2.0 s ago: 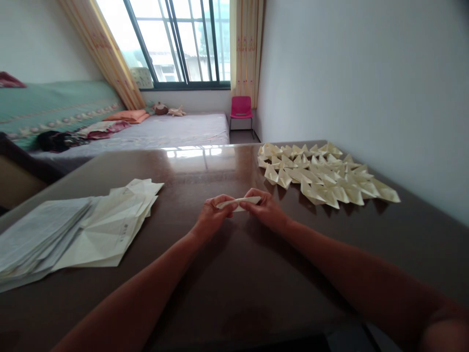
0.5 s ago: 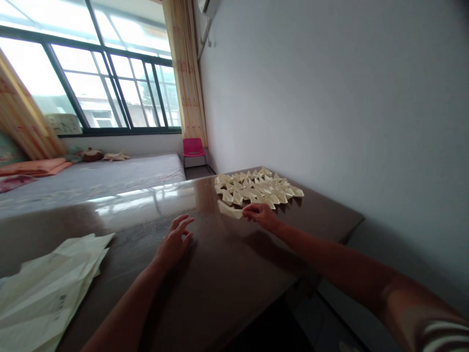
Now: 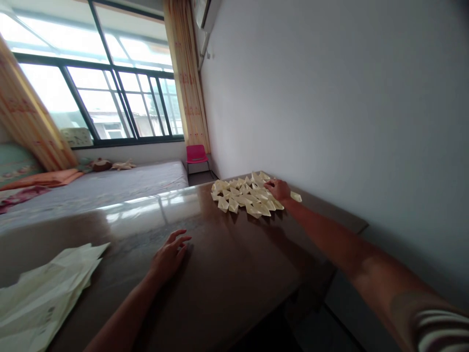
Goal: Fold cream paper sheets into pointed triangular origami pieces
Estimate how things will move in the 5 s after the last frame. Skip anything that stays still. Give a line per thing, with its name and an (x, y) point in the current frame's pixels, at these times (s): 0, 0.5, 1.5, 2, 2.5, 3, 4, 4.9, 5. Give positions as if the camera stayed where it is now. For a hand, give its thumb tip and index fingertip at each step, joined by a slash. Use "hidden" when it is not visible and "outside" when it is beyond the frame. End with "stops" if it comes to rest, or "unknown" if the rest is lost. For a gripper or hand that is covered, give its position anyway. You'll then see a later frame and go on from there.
cream origami paper boat: (263, 185) (243, 180) hidden hidden hidden hidden hidden hidden hidden
creased cream paper sheet: (53, 282) (53, 282) (53, 282) (51, 296) (55, 293) (59, 290) (184, 247) stops
left hand: (185, 246)/(191, 241) (187, 245)/(191, 246) (160, 260)/(159, 246) (73, 302)/(51, 309) unknown
right hand: (265, 186)/(265, 186) (246, 181)/(246, 181) (208, 259)/(205, 262) (210, 259)/(207, 261) (210, 258)/(207, 261) (210, 259)/(207, 261) (199, 245)/(201, 249) (195, 239)/(194, 227) (195, 238)/(194, 226)

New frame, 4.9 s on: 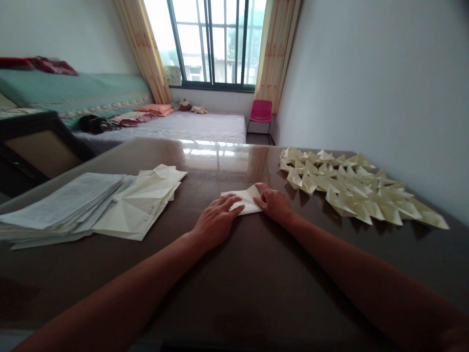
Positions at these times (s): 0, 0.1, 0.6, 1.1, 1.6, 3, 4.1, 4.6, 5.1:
creased cream paper sheet: (244, 200) (243, 200) (243, 201) (250, 201) (255, 200) (251, 201) (256, 201) stops
left hand: (235, 215)/(245, 208) (242, 222)/(251, 213) (241, 222)/(244, 215) (233, 214)/(234, 216) (243, 214)/(250, 207) (241, 205)/(243, 206) (243, 217)/(251, 210) (236, 214)/(238, 211) (241, 211)/(240, 203)
right hand: (255, 198)/(256, 186) (256, 198)/(257, 185) (257, 221)/(260, 217) (260, 211)/(255, 201) (264, 205)/(262, 205) (260, 200)/(265, 202) (262, 214)/(253, 207) (271, 206)/(269, 207) (268, 199)/(267, 200)

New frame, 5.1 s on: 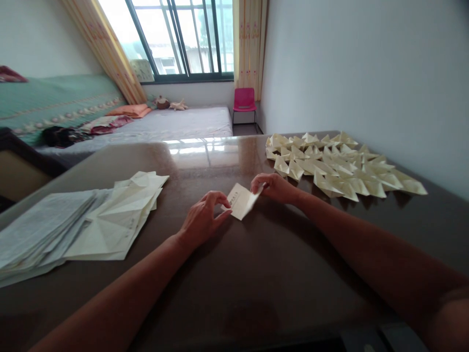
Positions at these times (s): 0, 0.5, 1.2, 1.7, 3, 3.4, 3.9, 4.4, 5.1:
left hand: (229, 211)/(227, 202) (233, 219)/(240, 216) (240, 223)/(242, 216) (224, 201)/(222, 192) (225, 219)/(238, 220) (226, 217)/(234, 219) (229, 221)/(239, 217) stops
right hand: (256, 193)/(255, 194) (255, 203)/(249, 206) (253, 206)/(248, 206) (248, 195)/(246, 187) (246, 208)/(254, 214) (247, 206)/(257, 209) (246, 206)/(257, 209) (247, 205)/(255, 202) (264, 223)/(256, 216)

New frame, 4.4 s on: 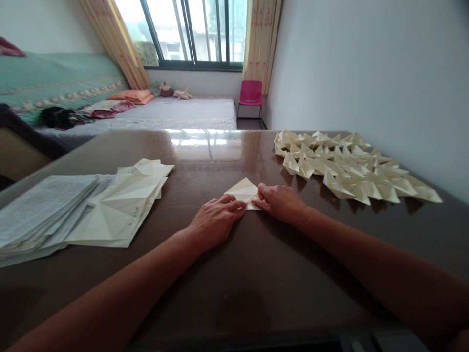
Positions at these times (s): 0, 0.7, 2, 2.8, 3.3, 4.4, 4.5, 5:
creased cream paper sheet: (245, 195) (246, 196) (246, 204) stops
left hand: (238, 217)/(249, 213) (240, 217)/(247, 216) (239, 224)/(249, 221) (244, 208)/(234, 213) (243, 206)/(237, 207) (240, 218)/(246, 212) (239, 221)/(248, 212) (239, 224)/(258, 216)
right hand: (254, 200)/(262, 198) (272, 220)/(263, 212) (261, 197)/(254, 200) (252, 213)/(254, 211) (256, 219)/(253, 209) (259, 220)/(247, 210) (258, 220)/(246, 207) (254, 204)/(245, 193)

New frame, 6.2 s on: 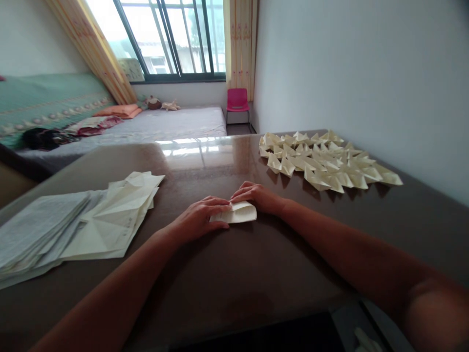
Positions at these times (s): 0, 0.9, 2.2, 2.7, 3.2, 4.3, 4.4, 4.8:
left hand: (228, 227)/(235, 210) (226, 223)/(234, 215) (226, 225)/(234, 219) (226, 225)/(233, 219) (224, 223)/(232, 220) (226, 208)/(228, 207) (225, 206)/(228, 204) (235, 222)/(238, 219)
right hand: (238, 203)/(230, 205) (242, 229)/(238, 213) (246, 216)/(249, 224) unknown

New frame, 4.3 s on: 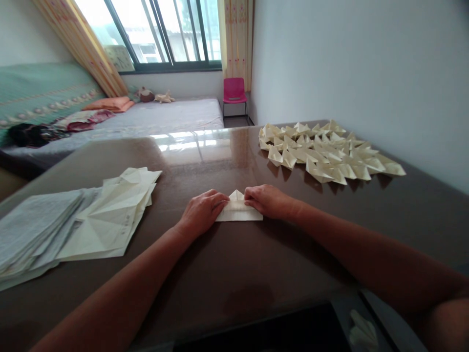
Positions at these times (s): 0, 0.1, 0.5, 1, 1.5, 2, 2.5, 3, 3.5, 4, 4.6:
creased cream paper sheet: (237, 207) (237, 207) (242, 207) (238, 207) (240, 208) (240, 206) (240, 208) (242, 211) (227, 189) (220, 180) (223, 179)
left hand: (227, 202)/(229, 201) (226, 201)/(229, 198) (237, 217)/(240, 214) (235, 219)/(241, 210) (231, 216)/(229, 213) (226, 210)/(218, 212) (222, 211)/(222, 212) (228, 220)/(229, 221) (232, 199)/(237, 193) (215, 176)/(216, 171) (216, 187)/(221, 189)
right hand: (246, 203)/(249, 204) (247, 203)/(249, 204) (247, 203)/(248, 202) (246, 207)/(243, 207) (265, 217)/(256, 207) (248, 204)/(251, 198) (250, 205)/(251, 202) (249, 211)/(254, 210) (232, 206)/(230, 193) (233, 191)/(222, 175) (234, 182)/(230, 186)

